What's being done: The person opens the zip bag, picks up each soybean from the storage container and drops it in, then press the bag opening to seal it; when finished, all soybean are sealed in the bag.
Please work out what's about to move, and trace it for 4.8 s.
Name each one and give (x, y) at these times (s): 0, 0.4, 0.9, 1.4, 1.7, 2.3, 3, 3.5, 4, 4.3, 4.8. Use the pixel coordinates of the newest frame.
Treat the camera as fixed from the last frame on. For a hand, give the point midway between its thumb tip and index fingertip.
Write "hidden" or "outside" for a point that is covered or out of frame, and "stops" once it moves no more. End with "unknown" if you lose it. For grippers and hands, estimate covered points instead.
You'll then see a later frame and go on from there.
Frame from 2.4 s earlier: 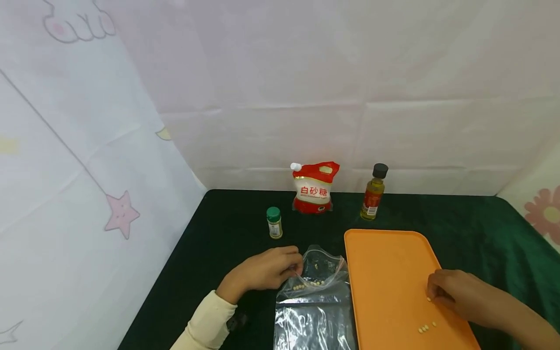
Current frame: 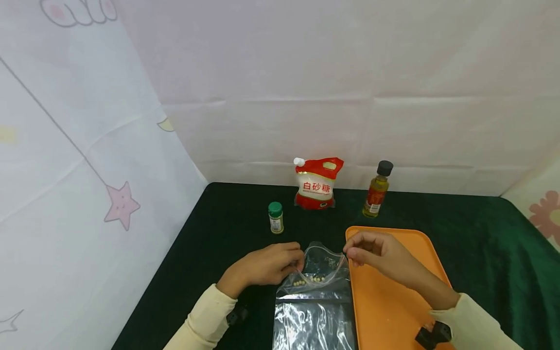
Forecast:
small yellow soybean: (435, 323) (435, 323) (421, 300) (407, 277) (398, 262) (332, 262) hidden hidden hidden hidden hidden
small yellow soybean: (428, 326) (428, 326) (428, 326) (428, 326) (428, 326) hidden hidden (425, 323) (403, 266) (371, 257) hidden
right hand: (344, 256) (407, 312) (428, 323) (402, 279) (392, 263) (333, 257) (414, 320) (416, 316) (397, 266) (366, 257) (348, 263)

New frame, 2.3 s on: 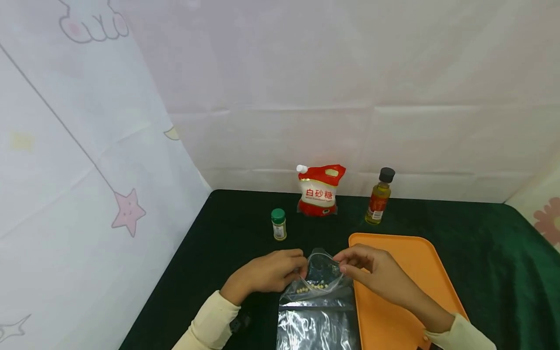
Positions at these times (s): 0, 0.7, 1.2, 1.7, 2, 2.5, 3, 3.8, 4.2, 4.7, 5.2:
small yellow soybean: hidden hidden (430, 331) (407, 272) (375, 263) hidden hidden hidden hidden hidden hidden
small yellow soybean: (429, 336) (429, 336) (429, 336) (429, 336) (429, 336) (429, 336) (419, 311) (403, 273) (375, 262) hidden hidden
right hand: (337, 263) (420, 327) (421, 324) (400, 272) (369, 263) (352, 269) (419, 332) (398, 274) (371, 262) (350, 275) (417, 336)

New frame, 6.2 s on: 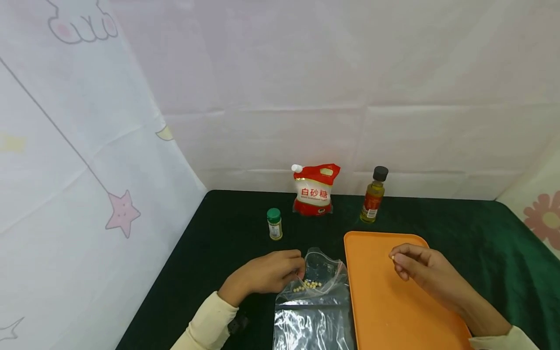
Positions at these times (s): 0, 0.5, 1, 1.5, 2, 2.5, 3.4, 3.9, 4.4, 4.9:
small yellow soybean: (393, 257) (373, 257) (324, 266) hidden hidden hidden hidden hidden hidden hidden
small yellow soybean: hidden hidden hidden hidden hidden hidden (394, 275) (347, 260) hidden hidden
right hand: (388, 258) (369, 257) (326, 257) (386, 305) outside outside (388, 272) (342, 260) (331, 262) (335, 266)

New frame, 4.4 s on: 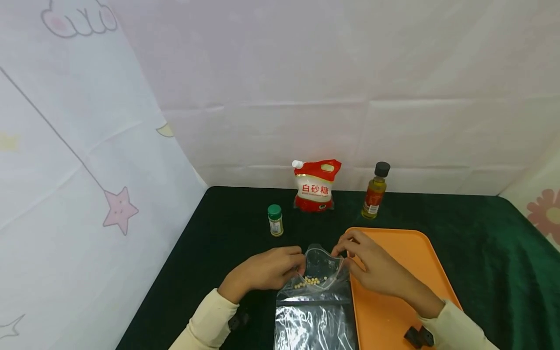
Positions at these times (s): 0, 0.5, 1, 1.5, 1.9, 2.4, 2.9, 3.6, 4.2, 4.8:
clear plastic zip bag: (315, 301) (315, 301) (313, 301) (310, 301) (311, 301) (308, 302) stops
left hand: (293, 276) (288, 271) (286, 257) (278, 249) (275, 254) stops
right hand: (331, 260) (336, 264) (341, 258) (339, 253) (339, 253) (339, 255) (337, 253) (337, 254) (336, 255) (300, 250)

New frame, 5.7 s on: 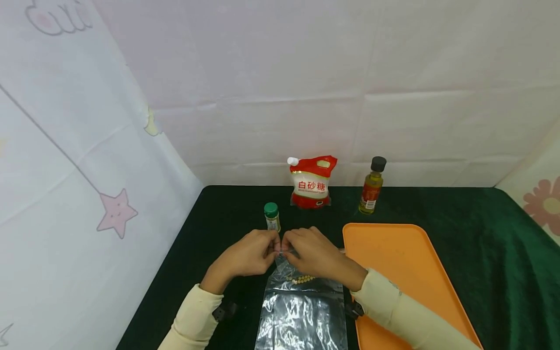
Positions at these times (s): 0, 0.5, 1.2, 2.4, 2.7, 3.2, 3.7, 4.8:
right hand: (276, 254) (275, 254) (275, 255) (278, 253) (282, 253) (295, 252) (312, 251) (331, 252)

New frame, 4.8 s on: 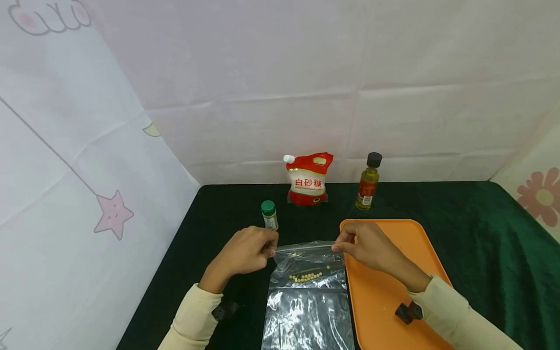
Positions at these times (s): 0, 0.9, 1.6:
right hand: (329, 248) (325, 241) (312, 236)

